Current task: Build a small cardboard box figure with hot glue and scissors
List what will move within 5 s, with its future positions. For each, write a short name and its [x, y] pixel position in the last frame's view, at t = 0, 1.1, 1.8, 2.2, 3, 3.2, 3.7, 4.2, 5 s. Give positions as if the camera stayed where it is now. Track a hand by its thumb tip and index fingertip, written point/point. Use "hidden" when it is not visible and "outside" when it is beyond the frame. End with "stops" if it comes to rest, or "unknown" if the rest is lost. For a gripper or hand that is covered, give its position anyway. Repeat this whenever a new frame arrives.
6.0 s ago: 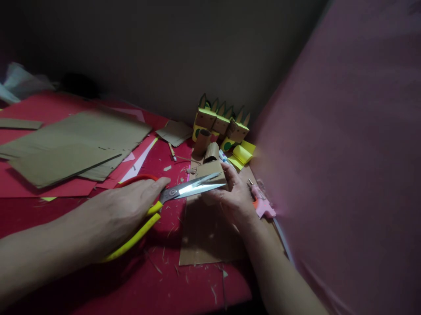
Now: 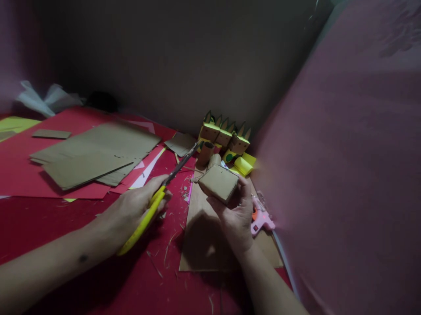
scissors with yellow and red handles: hidden [169, 208] [177, 210] [175, 201] [203, 183] [205, 188] [190, 181] [189, 184] [185, 177]
small cardboard box: [218, 184] [229, 194] [224, 193] [225, 191] [218, 197] [216, 204] stops
right hand: [208, 196]/[229, 176] [242, 190]/[224, 177] [236, 186]/[222, 183] [231, 179]/[226, 179] [223, 184]/[218, 178] [246, 171]/[249, 175] [244, 173]/[247, 181] [246, 176]/[250, 182] [250, 175]/[256, 184]

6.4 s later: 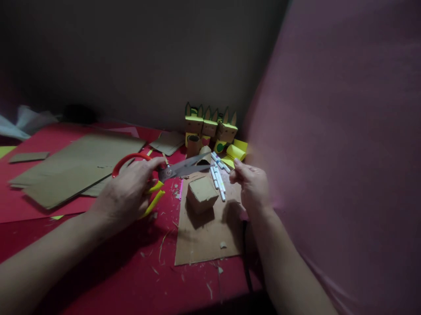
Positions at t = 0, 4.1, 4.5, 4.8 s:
scissors with yellow and red handles: [163, 173] [168, 194] stops
small cardboard box: [203, 194] [208, 177] stops
left hand: [156, 180]/[164, 161] [161, 204]/[175, 182] [161, 204]/[174, 184] [161, 202]/[174, 185]
right hand: [233, 158]/[232, 177] [203, 196]/[211, 156] stops

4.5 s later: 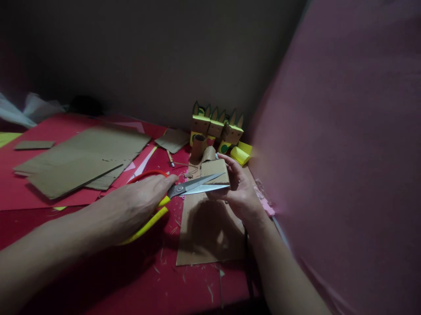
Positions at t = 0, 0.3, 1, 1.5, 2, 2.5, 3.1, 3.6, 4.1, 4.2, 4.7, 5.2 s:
scissors with yellow and red handles: [172, 192] [173, 190] [174, 191] [174, 190] [173, 188] [176, 192] [177, 192] [167, 181] [159, 172] [161, 173] [164, 179] [164, 179]
small cardboard box: [215, 177] [215, 176] [213, 178] [214, 178] [218, 175] [213, 176] [211, 178] [211, 177] [211, 176] [209, 177] [197, 189] [196, 189]
left hand: [166, 201]/[179, 182] [166, 199]/[179, 183] [167, 201]/[182, 177] [167, 197]/[179, 178] [166, 195]/[179, 166] [168, 199]/[184, 171] [169, 198]/[183, 176] unknown
right hand: [208, 196]/[218, 157] [209, 196]/[218, 156] [207, 197]/[215, 158] [208, 197]/[217, 158] [207, 198]/[223, 154] [205, 201]/[218, 156] [201, 200]/[215, 158] [202, 199]/[216, 159] [200, 195]/[217, 155] [199, 196]/[217, 157] [184, 214]/[203, 170] [185, 213]/[199, 174]

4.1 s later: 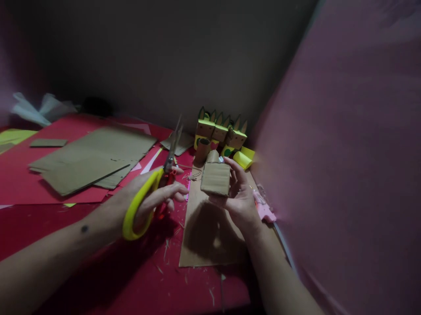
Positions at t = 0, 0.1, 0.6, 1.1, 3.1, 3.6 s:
scissors with yellow and red handles: [165, 173] [168, 175] [172, 181] [171, 180] [163, 174] [159, 171]
small cardboard box: [216, 179] [214, 180] [203, 191] [201, 192] [219, 180] [214, 184]
left hand: [178, 187]/[185, 180] [183, 186]/[185, 187] [197, 206]/[189, 201] [195, 197]/[186, 208] [186, 190]/[181, 186] [187, 185]/[180, 179]
right hand: [205, 198]/[222, 160] [205, 199]/[223, 161] [189, 215]/[210, 174] [191, 215]/[206, 177] [228, 168]/[210, 174] [222, 171]/[206, 178]

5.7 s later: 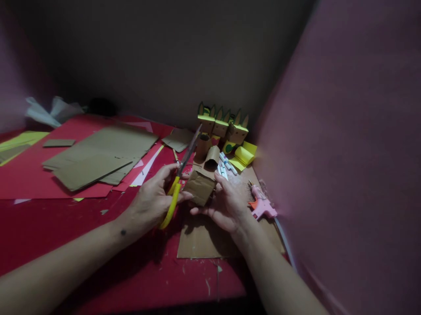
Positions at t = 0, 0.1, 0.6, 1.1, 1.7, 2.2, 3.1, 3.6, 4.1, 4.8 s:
scissors with yellow and red handles: [177, 180] [174, 175] [173, 172] [172, 173] [170, 173] [171, 177] [159, 187] [163, 192] [164, 173] [167, 191]
small cardboard box: [200, 187] [201, 187] [200, 187] [193, 187] [183, 187] [198, 188] [168, 177] [175, 170] [221, 170] [194, 182]
right hand: [210, 171]/[195, 174] [211, 170]/[195, 175] [212, 170]/[197, 179] [217, 167]/[193, 192] [201, 193]/[198, 173] [204, 181]/[202, 173] [210, 189]/[207, 169] [191, 202]/[205, 165] [227, 168]/[222, 170] [205, 177]/[200, 174]

